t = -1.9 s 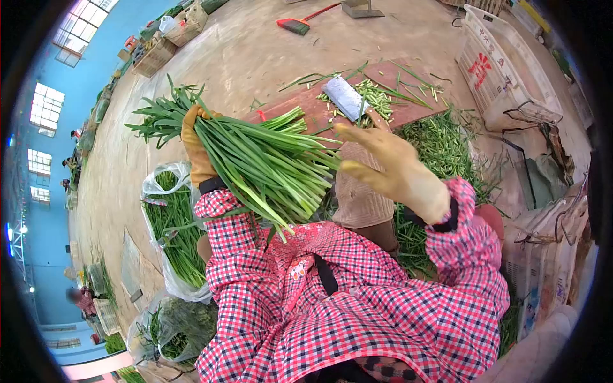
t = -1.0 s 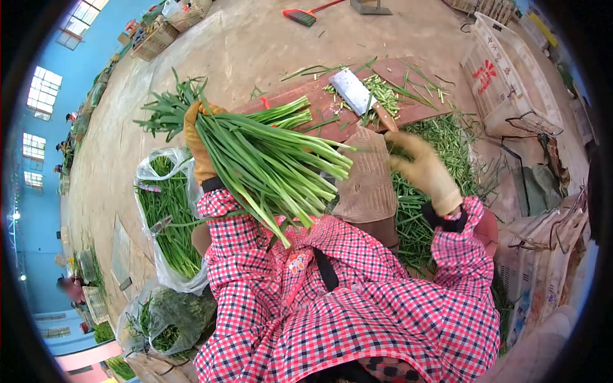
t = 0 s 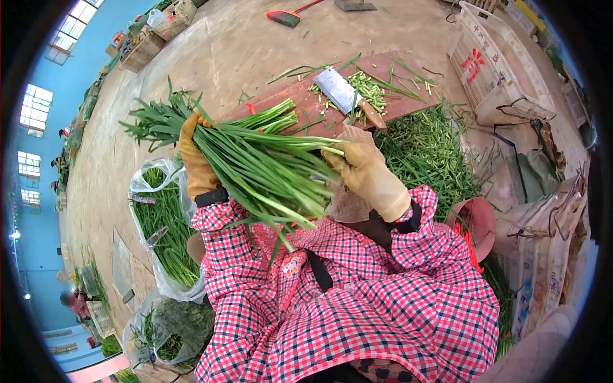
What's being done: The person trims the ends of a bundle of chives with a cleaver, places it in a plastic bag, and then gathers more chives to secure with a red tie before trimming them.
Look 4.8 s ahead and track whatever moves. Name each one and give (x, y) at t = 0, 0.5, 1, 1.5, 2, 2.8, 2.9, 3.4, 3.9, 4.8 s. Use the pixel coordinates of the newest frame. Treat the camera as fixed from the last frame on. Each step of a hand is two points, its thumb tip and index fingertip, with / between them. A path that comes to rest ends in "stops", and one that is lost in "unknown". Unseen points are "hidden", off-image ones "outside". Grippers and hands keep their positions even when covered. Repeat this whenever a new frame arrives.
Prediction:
large bunch of green chives: (241, 158) (241, 159) (239, 161) (235, 158) (229, 124) (235, 119) (235, 120) (239, 139) (241, 137) (246, 143)
left hand: (192, 117)/(199, 120) (187, 119)/(196, 122) (188, 120)/(193, 122) (185, 118)/(189, 120) (166, 126)/(178, 119) (172, 124)/(186, 116) (175, 123)/(189, 117) (177, 124)/(187, 122) (180, 118)/(191, 120) (198, 126)/(209, 121)
right hand: (328, 157)/(326, 144) (348, 163)/(348, 138) (323, 162)/(319, 149) (347, 162)/(342, 144) (294, 168)/(292, 149) (359, 166)/(351, 147) (336, 153)/(321, 138) (314, 172)/(300, 160) (381, 188)/(372, 174) (313, 163)/(300, 146)

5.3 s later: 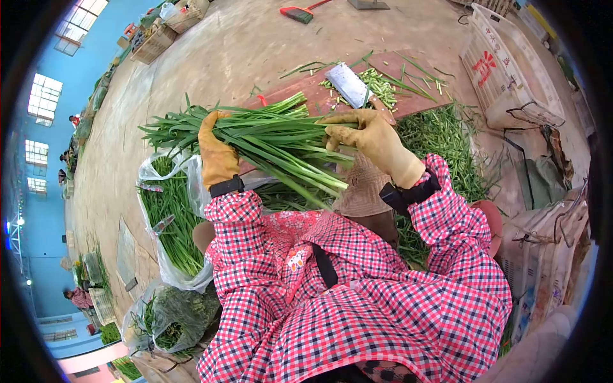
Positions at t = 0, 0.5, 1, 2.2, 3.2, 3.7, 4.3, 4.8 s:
large bunch of green chives: (259, 139) (258, 130) (260, 127) (272, 142) (256, 154) (252, 161) (240, 160) (238, 160)
left hand: (229, 123)/(224, 112) (226, 132)/(213, 124) (224, 126)/(208, 117) (209, 111)/(218, 116) (192, 125)/(199, 131) (189, 133)/(193, 137) (183, 141)/(189, 144) (182, 142)/(188, 145)
right hand: (330, 132)/(323, 126) (348, 148)/(337, 136) (313, 157)/(310, 134) (399, 173)/(398, 162) (375, 177)/(381, 155) (345, 168)/(344, 160) (347, 164)/(345, 161) (326, 157)/(322, 145)

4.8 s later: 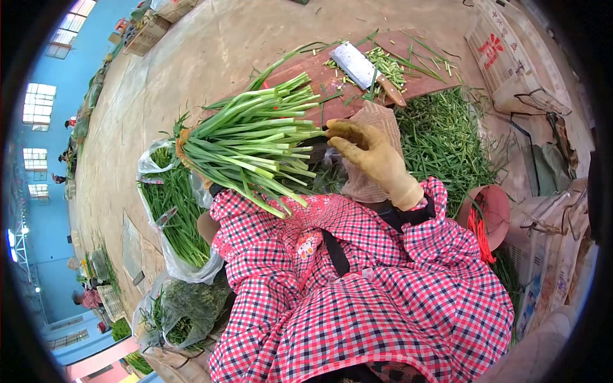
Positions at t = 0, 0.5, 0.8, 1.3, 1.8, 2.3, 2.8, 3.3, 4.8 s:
large bunch of green chives: (239, 146) (242, 144) (236, 143) (242, 145) (189, 45) (299, 12) (336, 24) (252, 97) (203, 138)
left hand: (179, 131)/(186, 133) (182, 129)/(189, 130) (182, 132)/(189, 133) (183, 131)/(191, 128) (193, 21)/(202, 25) (329, 13)/(319, 6) (273, 48)/(269, 29) (285, 122)/(283, 99) (216, 135)/(215, 117)
right hand: (334, 139)/(329, 127) (322, 134)/(314, 136) (375, 142)/(371, 133) (339, 133)/(349, 132) (290, 79)/(302, 2) (304, 57)/(312, 18) (315, 19)/(308, 11) (229, 87)/(235, 80) (327, 111)/(308, 92)

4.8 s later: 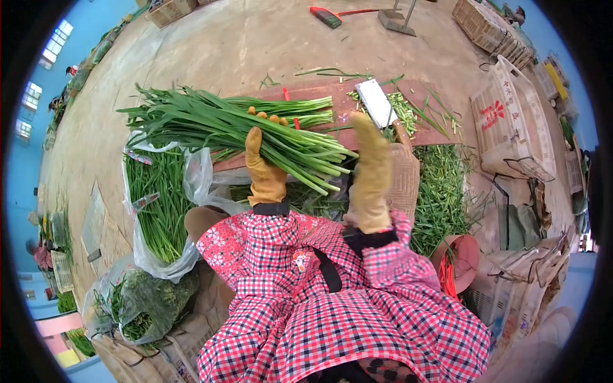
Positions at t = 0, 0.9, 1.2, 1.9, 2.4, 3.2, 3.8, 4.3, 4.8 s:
large bunch of green chives: (235, 127) (232, 127) (268, 40) (335, 51) (254, 97) (250, 104) (247, 106) (238, 110) (246, 115)
cleaver with wooden handle: (381, 110) (381, 110) (381, 110) (381, 110) (380, 110) (370, 94) stops
left hand: (252, 130)/(251, 110) (251, 128)/(263, 112) (331, 69)/(315, 55) (365, 71)/(351, 60) (260, 95)/(254, 79) (261, 110)/(243, 90) (268, 111)/(245, 92) (261, 131)/(258, 127) (285, 145)/(280, 103)
right hand: (376, 143)/(359, 120) (335, 134)/(334, 102) (321, 108)/(326, 58) (344, 102)/(341, 83) (383, 146)/(388, 133) (310, 105)/(298, 67) (315, 105)/(298, 84) (318, 107)/(306, 96) (315, 107)/(300, 97)

